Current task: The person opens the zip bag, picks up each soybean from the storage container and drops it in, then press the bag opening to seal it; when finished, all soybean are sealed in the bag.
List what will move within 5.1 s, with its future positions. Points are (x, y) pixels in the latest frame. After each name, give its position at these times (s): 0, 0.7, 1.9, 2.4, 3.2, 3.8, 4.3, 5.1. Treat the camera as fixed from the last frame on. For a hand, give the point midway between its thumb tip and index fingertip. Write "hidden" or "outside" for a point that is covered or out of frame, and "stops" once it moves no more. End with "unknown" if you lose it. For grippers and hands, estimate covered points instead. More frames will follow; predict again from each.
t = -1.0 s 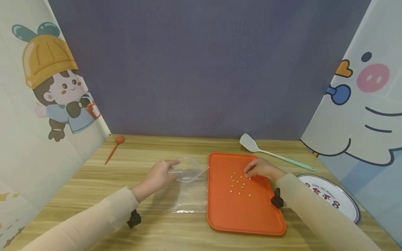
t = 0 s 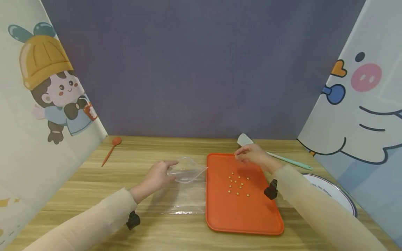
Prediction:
yellow soybean: (236, 155) (206, 150) hidden hidden hidden hidden hidden hidden
yellow soybean: (232, 174) (232, 174) (232, 174) (232, 174) (232, 174) (232, 173) (233, 169) (215, 160)
right hand: (237, 157) (207, 151) (200, 159) (225, 159) (235, 173) (234, 174) (234, 169) (216, 162)

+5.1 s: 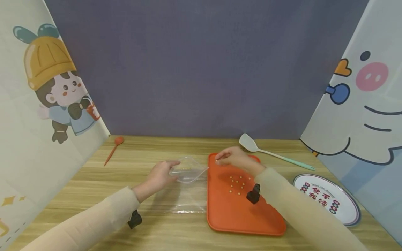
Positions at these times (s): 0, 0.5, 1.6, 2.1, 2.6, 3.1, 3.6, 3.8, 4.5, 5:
yellow soybean: (217, 160) (196, 161) hidden hidden hidden hidden hidden hidden hidden hidden
yellow soybean: (249, 178) (249, 178) (249, 178) (249, 178) (249, 178) (249, 178) (249, 176) (246, 172) (215, 161) (196, 161)
right hand: (218, 162) (197, 163) (222, 161) (243, 169) (252, 181) (252, 181) (252, 178) (247, 175) (217, 162) (196, 163)

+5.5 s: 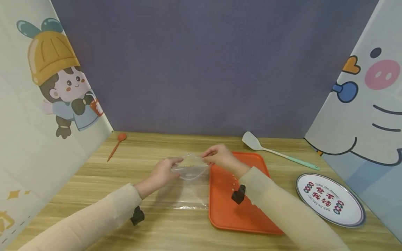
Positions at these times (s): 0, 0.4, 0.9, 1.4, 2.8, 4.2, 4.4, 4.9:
yellow soybean: (244, 175) (244, 175) (244, 175) (244, 175) (245, 172) (197, 159) (196, 159) hidden
right hand: (203, 160) (219, 160) (239, 163) (245, 176) (247, 173) (198, 160) (198, 161) (215, 158)

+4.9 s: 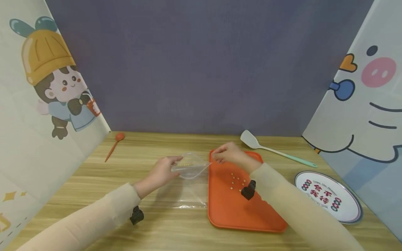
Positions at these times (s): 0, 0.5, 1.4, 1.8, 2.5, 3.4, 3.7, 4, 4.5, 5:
yellow soybean: (232, 174) (232, 174) (232, 174) (232, 170) (217, 159) (202, 158) hidden hidden hidden hidden
right hand: (214, 157) (234, 163) (234, 175) (234, 172) (219, 161) (203, 160) (210, 160) (225, 163) (239, 173) (240, 179)

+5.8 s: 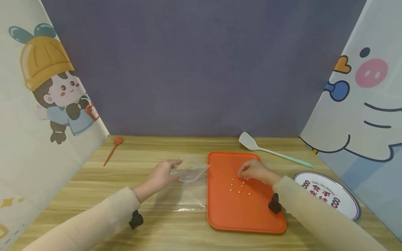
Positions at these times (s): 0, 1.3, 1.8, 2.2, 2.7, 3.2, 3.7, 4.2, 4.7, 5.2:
yellow soybean: (239, 176) (199, 159) (190, 160) hidden hidden hidden hidden hidden hidden hidden
yellow soybean: (243, 183) (243, 183) (243, 183) (243, 183) (243, 183) (243, 183) (243, 183) (244, 180) (238, 169) (222, 164)
right hand: (241, 177) (200, 161) (191, 162) (202, 160) (228, 161) (244, 176) (247, 185) (247, 182) (240, 172) (224, 166)

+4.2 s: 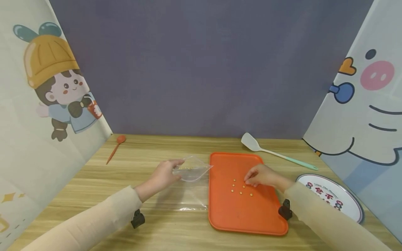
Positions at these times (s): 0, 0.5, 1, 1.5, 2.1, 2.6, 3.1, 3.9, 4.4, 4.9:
yellow soybean: (245, 181) (238, 171) (223, 165) (204, 161) hidden hidden hidden hidden hidden hidden
yellow soybean: (234, 180) (234, 180) (234, 180) (234, 180) (234, 180) (234, 180) (234, 180) (234, 180) (229, 171) (212, 161)
right hand: (248, 184) (240, 173) (225, 167) (206, 162) (201, 161) (216, 162) (233, 174) (236, 181) (231, 173) (214, 162)

